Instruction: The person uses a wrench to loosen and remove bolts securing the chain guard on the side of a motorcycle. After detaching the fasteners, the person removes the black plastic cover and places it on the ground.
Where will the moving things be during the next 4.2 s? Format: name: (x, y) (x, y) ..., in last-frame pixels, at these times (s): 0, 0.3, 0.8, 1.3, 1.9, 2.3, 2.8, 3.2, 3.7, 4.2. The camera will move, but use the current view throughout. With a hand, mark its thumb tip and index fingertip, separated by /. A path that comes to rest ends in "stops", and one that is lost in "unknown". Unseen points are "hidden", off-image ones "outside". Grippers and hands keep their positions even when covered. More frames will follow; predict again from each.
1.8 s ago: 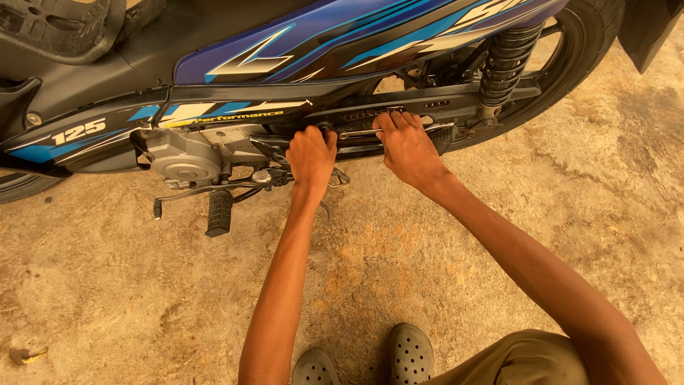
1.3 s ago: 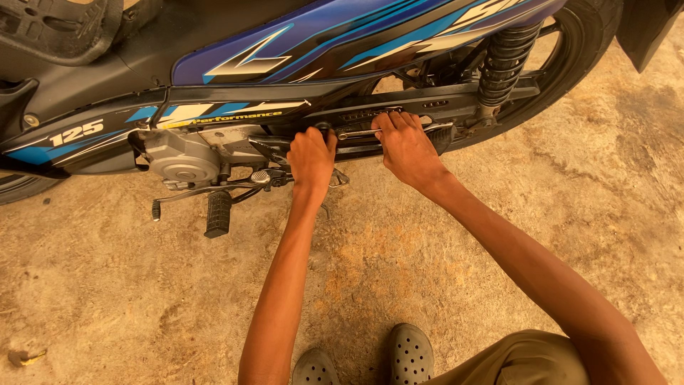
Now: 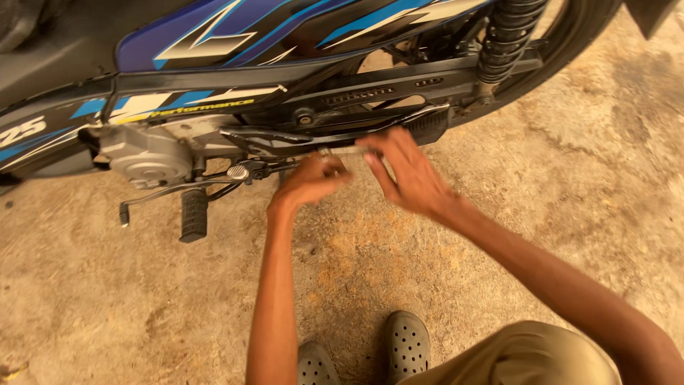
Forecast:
small metal wrench: (358, 151) (450, 185) (451, 153) (451, 139) (437, 143) (435, 142) (428, 141) (417, 134) (413, 138) (434, 134)
left hand: (352, 182)/(346, 180) (434, 198)/(423, 190) (449, 153)/(446, 147) (456, 136)/(448, 137) (486, 169)/(471, 163) (475, 75)/(458, 79) (439, 119)/(438, 86) (440, 117)/(442, 83) (435, 121)/(437, 83) (434, 125)/(438, 85)
right hand: (369, 158)/(363, 146) (454, 194)/(452, 182) (456, 166)/(451, 162) (444, 150)/(438, 136) (441, 158)/(435, 150) (438, 149)/(432, 149) (433, 143)/(423, 144) (416, 139)/(400, 141) (414, 137)/(396, 150) (437, 136)/(435, 139)

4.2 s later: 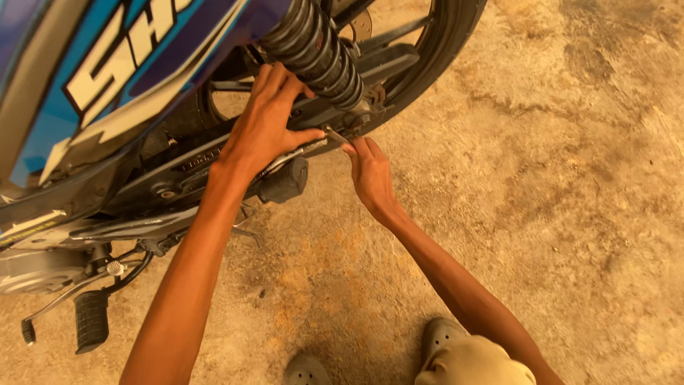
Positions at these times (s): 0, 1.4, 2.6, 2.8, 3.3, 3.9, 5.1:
small metal wrench: (345, 142) (322, 153) (311, 149) (311, 148) (339, 141) (326, 159) (318, 146)
left hand: (325, 144)/(312, 100) (324, 140)/(308, 97) (325, 135)/(308, 96) (326, 135)/(309, 95) (322, 138)/(309, 90) (325, 141)/(309, 94) (308, 137)/(315, 82)
right hand: (346, 145)/(350, 145) (319, 153)/(310, 164) (305, 156)/(290, 162) (309, 157)/(294, 163) (339, 143)/(338, 143) (328, 159)/(318, 159) (314, 155)/(301, 162)

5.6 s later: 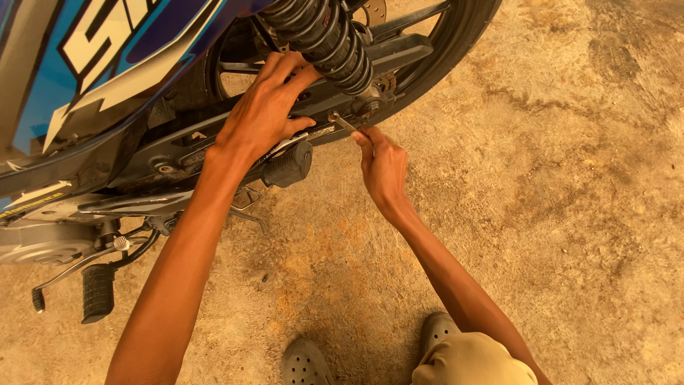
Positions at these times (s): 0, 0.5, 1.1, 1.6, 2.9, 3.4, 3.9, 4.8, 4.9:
small metal wrench: (352, 129) (338, 148) (326, 136) (325, 136) (319, 157) (328, 140) (357, 125) (328, 151) (325, 145)
right hand: (358, 131)/(359, 135) (339, 153)/(329, 151) (324, 147)/(315, 149) (323, 143)/(309, 149) (326, 156)/(319, 153) (329, 143)/(320, 145) (365, 128)/(367, 130) (330, 156)/(321, 149) (326, 151)/(318, 144)

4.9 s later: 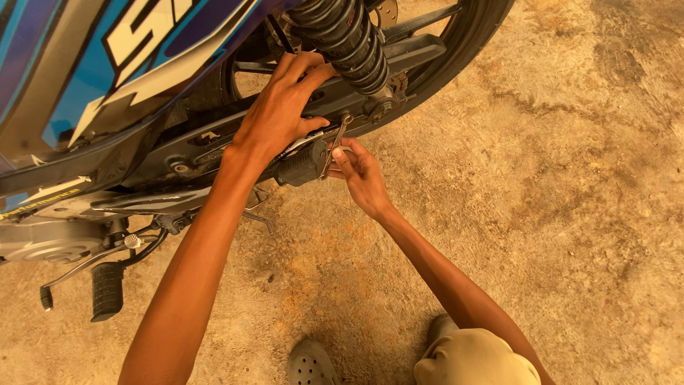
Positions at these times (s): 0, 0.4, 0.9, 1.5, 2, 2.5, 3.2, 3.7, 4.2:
small metal wrench: (335, 147) (338, 139) (368, 127) (375, 123) (337, 153) (337, 141) (339, 137) (341, 139) (373, 122)
right hand: (336, 153)/(327, 146) (336, 146)/(326, 151) (373, 128)/(377, 133) (389, 130)/(391, 124) (341, 157)/(337, 152) (334, 154)/(331, 145) (334, 152)/(330, 143) (339, 145)/(332, 147) (388, 121)/(388, 123)

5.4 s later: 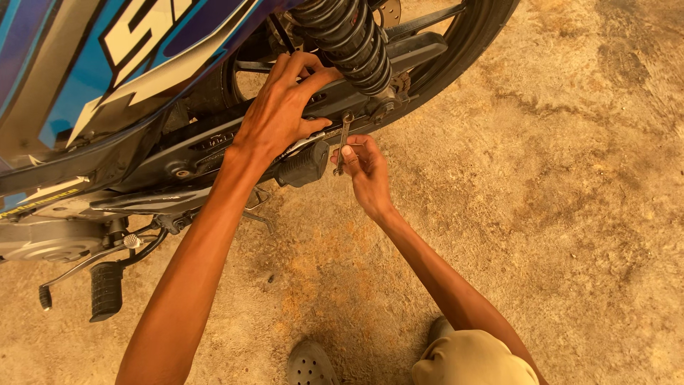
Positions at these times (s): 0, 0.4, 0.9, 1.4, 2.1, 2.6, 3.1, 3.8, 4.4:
small metal wrench: (343, 143) (334, 137) (332, 137) (329, 134) (360, 129) (356, 146) (335, 136) (343, 137) (356, 148)
right hand: (345, 150)/(343, 143) (330, 152)/(320, 151) (328, 150)/(319, 149) (319, 156)/(312, 147) (365, 136)/(361, 140) (358, 151)/(351, 146) (331, 153)/(324, 150) (343, 141)/(336, 140) (359, 152)/(353, 146)

